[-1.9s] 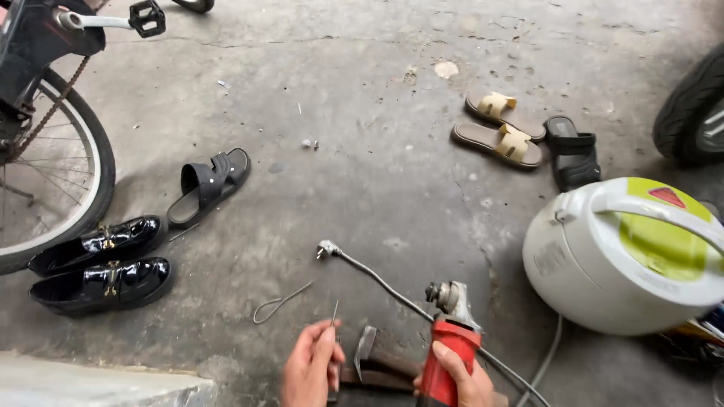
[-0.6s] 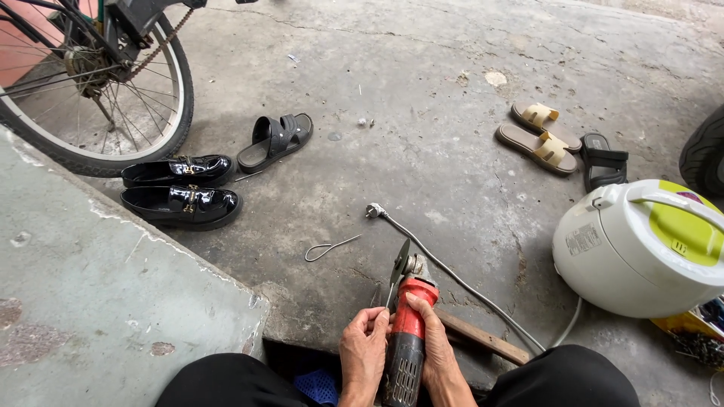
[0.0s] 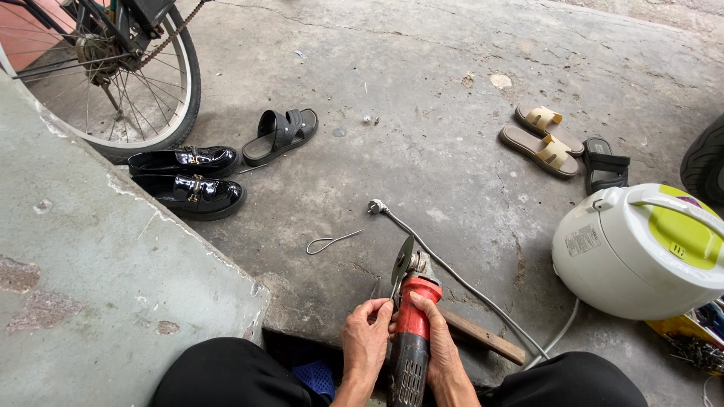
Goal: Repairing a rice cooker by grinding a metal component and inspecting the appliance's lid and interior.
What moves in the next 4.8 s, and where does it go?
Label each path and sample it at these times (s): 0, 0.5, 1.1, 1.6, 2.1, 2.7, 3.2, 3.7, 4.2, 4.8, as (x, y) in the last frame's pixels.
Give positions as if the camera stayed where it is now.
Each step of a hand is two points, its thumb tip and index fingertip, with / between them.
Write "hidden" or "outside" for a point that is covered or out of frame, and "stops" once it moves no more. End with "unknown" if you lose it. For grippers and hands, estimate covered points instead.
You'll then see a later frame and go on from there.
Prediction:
red and black angle grinder: (415, 317) (415, 317) (414, 317) (414, 317) (413, 318) (417, 319) (426, 322) stops
curved metal wire: (390, 310) (390, 311) (389, 310) (388, 311) (388, 312) (393, 313) (401, 333) stops
left hand: (390, 304)/(395, 305) (390, 304)/(396, 304) (390, 306)/(395, 306) (387, 304)/(395, 307) (388, 304)/(394, 309) (394, 310)/(397, 314) (410, 315)/(399, 316) (412, 314)/(411, 318) stops
right hand: (414, 296)/(396, 316) (412, 296)/(394, 315) (410, 298)/(393, 317) (413, 299)/(400, 312) (410, 299)/(399, 315) (410, 302)/(402, 315) (419, 308)/(418, 321) stops

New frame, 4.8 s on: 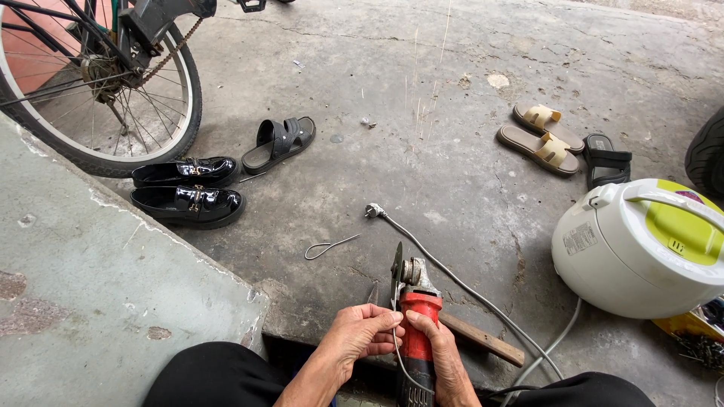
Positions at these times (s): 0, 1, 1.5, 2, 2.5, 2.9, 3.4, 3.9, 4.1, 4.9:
curved metal wire: (395, 335) (395, 335) (395, 335) (393, 336) (388, 333) (380, 331) (382, 325) (384, 323) (384, 323) (386, 334)
left hand: (401, 315)/(396, 320) (402, 313)/(397, 318) (401, 309)/(396, 316) (400, 308)/(394, 316) (397, 305)/(393, 313) (395, 308)/(390, 315) (392, 308)/(388, 314) (392, 306)/(389, 315) stops

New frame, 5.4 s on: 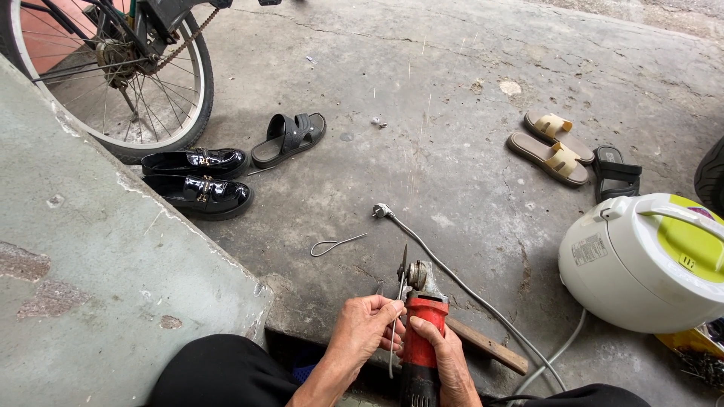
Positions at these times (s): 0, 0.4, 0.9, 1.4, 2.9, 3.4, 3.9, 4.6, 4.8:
left hand: (401, 302)/(405, 317) (402, 302)/(408, 317) (404, 303)/(401, 315) (405, 302)/(400, 313) (403, 303)/(397, 315) (401, 304)/(396, 316) (398, 305)/(387, 315) (399, 299)/(397, 313) (399, 298)/(397, 314)

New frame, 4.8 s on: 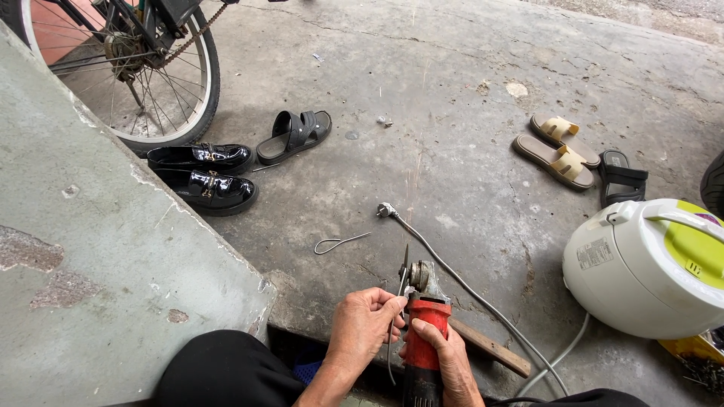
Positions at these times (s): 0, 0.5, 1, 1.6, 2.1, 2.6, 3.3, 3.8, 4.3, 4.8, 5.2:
red and black angle grinder: (427, 331) (426, 331) (427, 331) (437, 324) (441, 327) (435, 327) (429, 328) stops
curved metal wire: (390, 328) (397, 331) (395, 332) (383, 310) (392, 329) (398, 326) stops
left hand: (404, 297)/(402, 314) (405, 295)/(405, 312) (403, 293)/(406, 311) (386, 302)/(397, 293) (397, 308)/(407, 315) (405, 303)/(415, 315) (409, 305)/(416, 320) (406, 305)/(411, 318) (406, 306)/(407, 319) stops
right hand: (416, 322)/(412, 326) (417, 322)/(413, 318) (418, 322)/(413, 318) (428, 319)/(424, 323) (434, 322)/(419, 331) (431, 323)/(415, 330) (421, 324)/(411, 322) (419, 325)/(409, 317) stops

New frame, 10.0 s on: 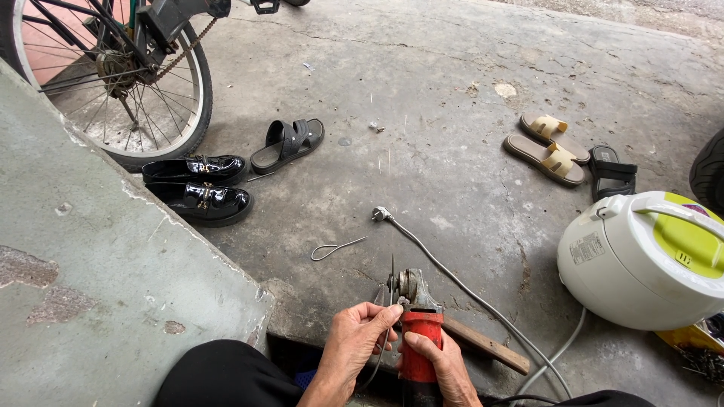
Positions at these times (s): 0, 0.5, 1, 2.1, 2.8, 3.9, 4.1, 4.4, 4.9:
curved metal wire: (386, 336) (369, 333) (369, 328) (384, 332) (384, 335) stops
left hand: (399, 307)/(394, 321) (384, 301)/(392, 314) (379, 307)/(389, 309) (394, 311)/(393, 318) stops

